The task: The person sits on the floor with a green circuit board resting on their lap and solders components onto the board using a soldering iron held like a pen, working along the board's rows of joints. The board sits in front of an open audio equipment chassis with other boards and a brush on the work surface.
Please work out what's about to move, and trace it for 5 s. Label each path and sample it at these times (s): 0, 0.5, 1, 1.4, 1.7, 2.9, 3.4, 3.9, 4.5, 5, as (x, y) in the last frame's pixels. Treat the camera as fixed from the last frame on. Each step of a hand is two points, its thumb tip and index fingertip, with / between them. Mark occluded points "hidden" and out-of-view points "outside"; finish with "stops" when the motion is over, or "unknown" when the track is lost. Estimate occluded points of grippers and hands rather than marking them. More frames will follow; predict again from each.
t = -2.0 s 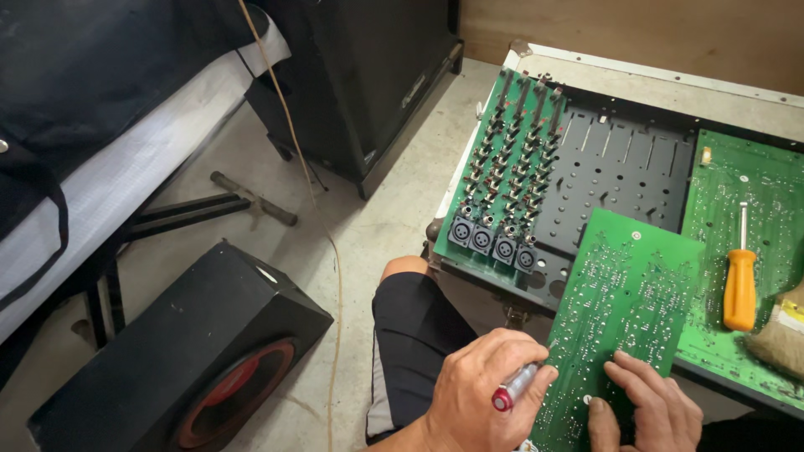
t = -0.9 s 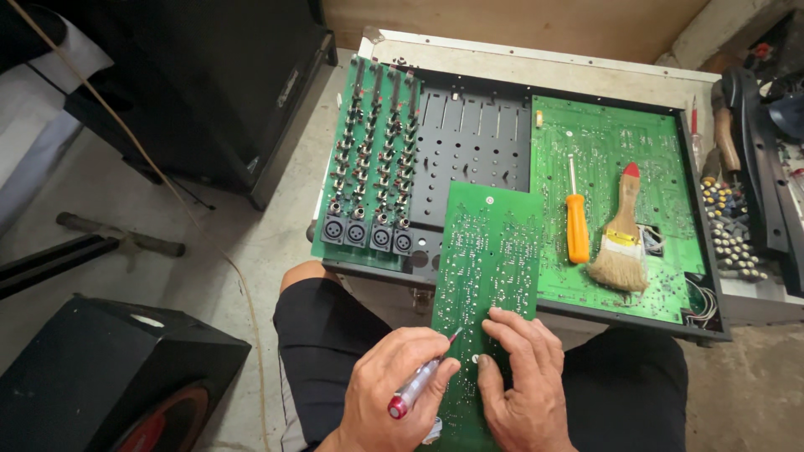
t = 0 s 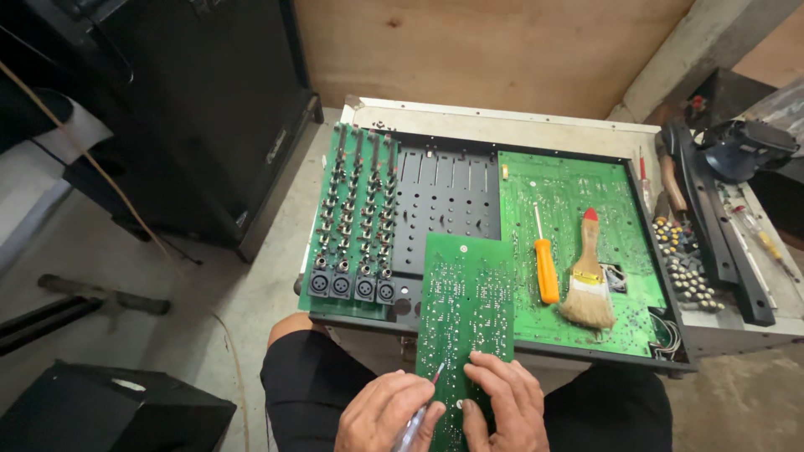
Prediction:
clear tester screwdriver with red cap: (415, 424) (403, 427) (406, 426) (402, 423) (406, 430) (409, 419) (405, 422) (403, 423) (404, 430) (452, 446)
left hand: (441, 399)/(425, 386) (429, 405)/(414, 391) (430, 400)/(418, 386) (424, 396)/(412, 380) (429, 403)/(414, 391) (429, 393)/(415, 382) (426, 396)/(413, 384) (425, 400)/(410, 383) (426, 409)/(411, 390) (453, 412)/(449, 391)
right hand: (468, 400)/(473, 367) (470, 406)/(475, 371) (469, 405)/(474, 371) (468, 407)/(473, 373) (466, 405)/(472, 371) (467, 400)/(474, 367) (464, 403)/(471, 368) (464, 398)/(469, 363) (458, 430)/(470, 387) (452, 438)/(462, 417)

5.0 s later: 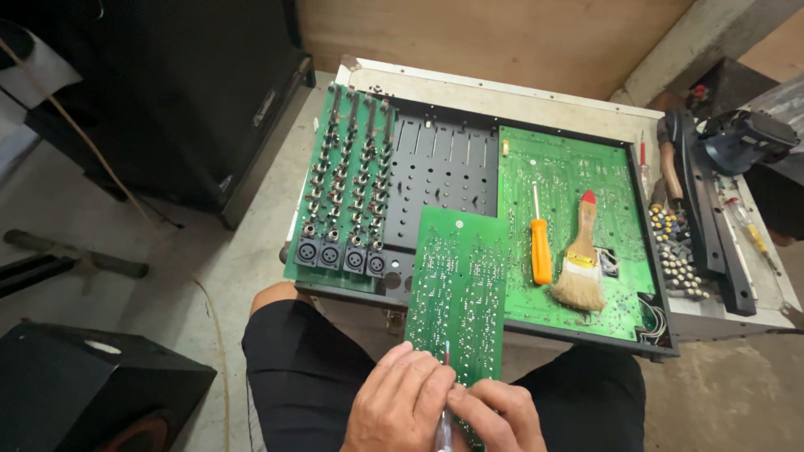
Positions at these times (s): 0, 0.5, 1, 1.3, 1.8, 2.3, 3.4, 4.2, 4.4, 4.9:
clear tester screwdriver with red cap: (445, 421) (434, 364) (433, 378) (466, 387) (431, 376) (432, 375) (436, 429) (407, 398) (405, 392) (393, 394)
left hand: (447, 387)/(444, 366) (448, 343)/(439, 320) (448, 355)/(439, 336) (456, 363)/(458, 323) (451, 350)/(437, 335) (449, 354)/(440, 338) (453, 411)/(440, 393) (425, 374)/(411, 361) (423, 371)/(406, 360) (415, 370)/(403, 355)
right hand: (444, 413)/(457, 392) (458, 337)/(479, 293) (450, 323)/(465, 281) (454, 320)/(466, 280) (451, 321)/(465, 279) (453, 321)/(468, 281) (451, 352)/(467, 311) (451, 366)/(460, 326) stops

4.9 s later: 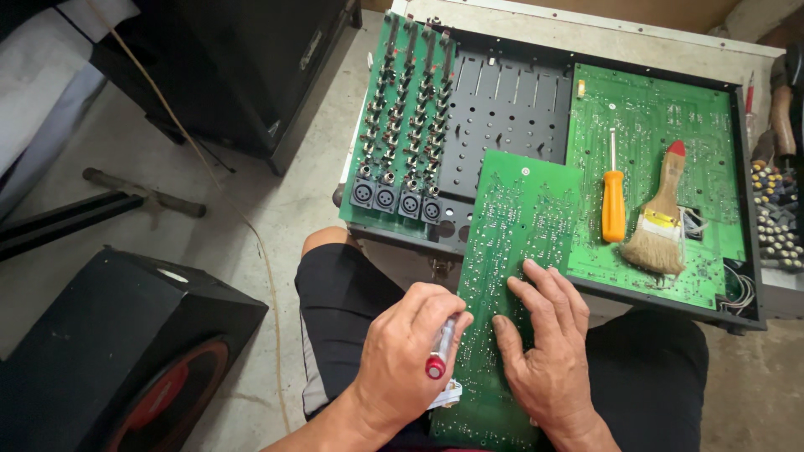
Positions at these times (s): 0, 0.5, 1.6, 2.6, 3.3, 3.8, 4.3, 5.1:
clear tester screwdriver with red cap: (443, 342) (446, 343) (436, 331) (468, 359) (496, 354) (467, 345) (464, 359) (458, 356)
left hand: (467, 321)/(457, 304) (471, 320)/(460, 305) (469, 317)/(455, 303) (485, 328)/(483, 307) (489, 325)/(499, 302) (486, 312)/(487, 294) (484, 328)/(481, 312) (484, 324)/(480, 314)

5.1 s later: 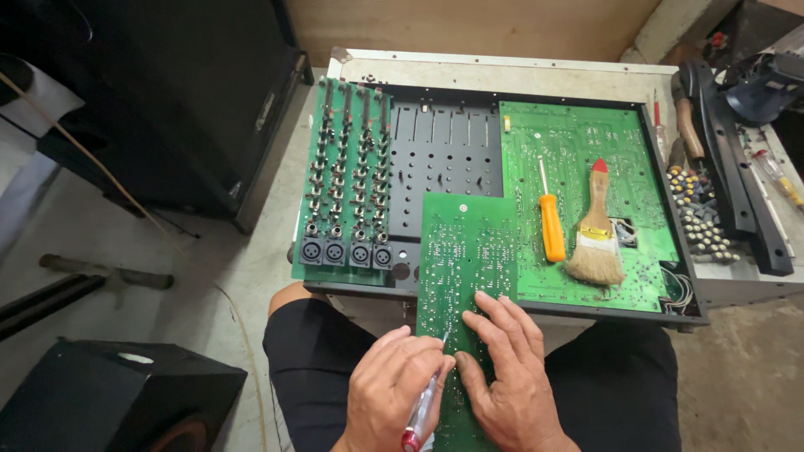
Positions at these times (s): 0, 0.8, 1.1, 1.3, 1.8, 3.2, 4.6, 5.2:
clear tester screwdriver with red cap: (425, 402) (434, 408) (435, 409) (435, 399) (443, 411) (442, 406) (435, 400) (437, 395)
left hand: (447, 364)/(439, 355) (444, 376)/(446, 349) (450, 373)/(447, 356) (454, 366)/(447, 354) (454, 392)/(452, 359) (454, 380)/(452, 354) (450, 379)/(450, 355) (450, 373)/(449, 354)
right hand: (462, 357)/(469, 315) (461, 356)/(468, 314) (462, 354)/(469, 315) (462, 354)/(468, 313) (464, 354)/(469, 312) (472, 434)/(466, 420) (450, 447)/(440, 436) (458, 425)/(448, 406)

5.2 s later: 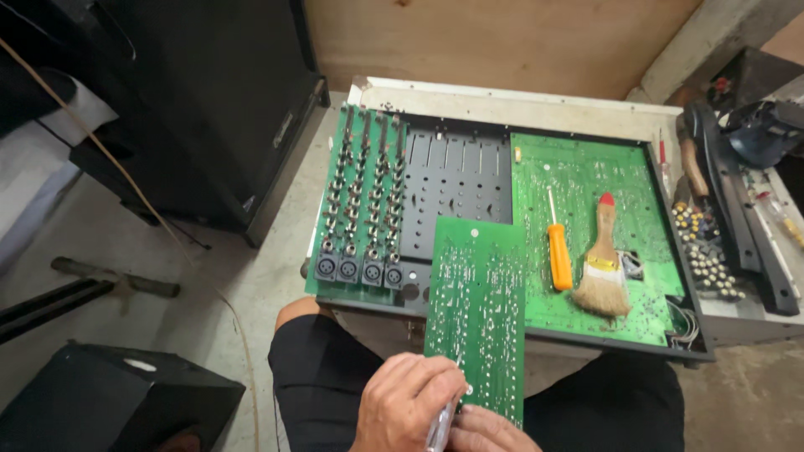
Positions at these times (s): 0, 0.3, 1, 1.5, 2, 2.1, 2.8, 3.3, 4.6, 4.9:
clear tester screwdriver with red cap: (443, 421) (440, 426) (440, 427) (439, 426) (438, 427) (438, 428) (438, 428) (439, 425) (410, 396) (410, 389)
left hand: (456, 399)/(457, 380) (455, 404)/(455, 382) (455, 404)/(456, 382) (456, 401)/(456, 380) (456, 400)/(456, 379) (457, 399)/(458, 378) (457, 399)/(457, 377) (454, 400)/(455, 379) (450, 375)/(439, 365) (450, 368)/(440, 359)
right hand: outside/(450, 434) outside/(440, 449) outside/(448, 445) (467, 433)/(468, 415) (462, 432)/(465, 406) (463, 433)/(465, 406) (461, 433)/(463, 404) (460, 433)/(463, 406) (464, 365)/(472, 312) outside/(437, 448)

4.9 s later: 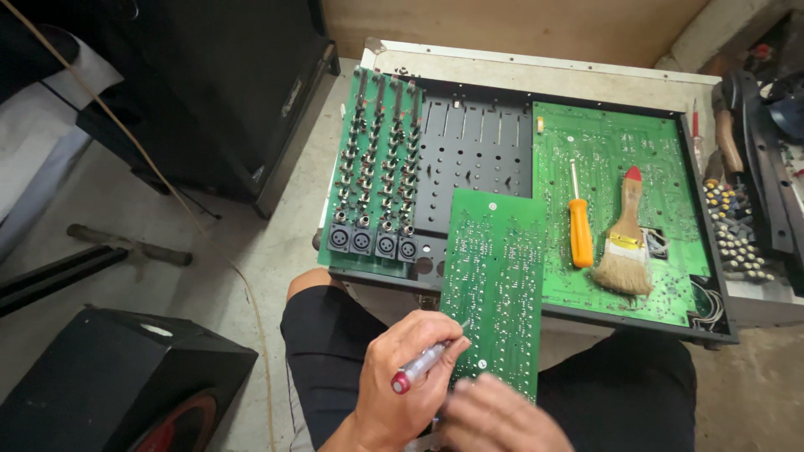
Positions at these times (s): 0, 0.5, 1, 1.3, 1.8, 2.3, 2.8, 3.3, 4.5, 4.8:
clear tester screwdriver with red cap: (423, 362) (428, 357) (412, 344) (424, 346) (425, 344) (430, 347) (428, 354) (413, 328) (438, 363) (411, 346)
left hand: (464, 343)/(455, 333) (467, 341)/(459, 331) (454, 320)/(442, 312) (463, 328)/(452, 318) (464, 328)/(453, 319) (469, 333)/(458, 322) (469, 334)/(459, 325) (462, 328)/(454, 318) (465, 339)/(465, 324) (460, 324)/(450, 311)
right hand: (461, 446)/(448, 419) (444, 441)/(428, 424) (485, 375)/(504, 324) (486, 370)/(503, 323) (481, 365)/(491, 314) stops

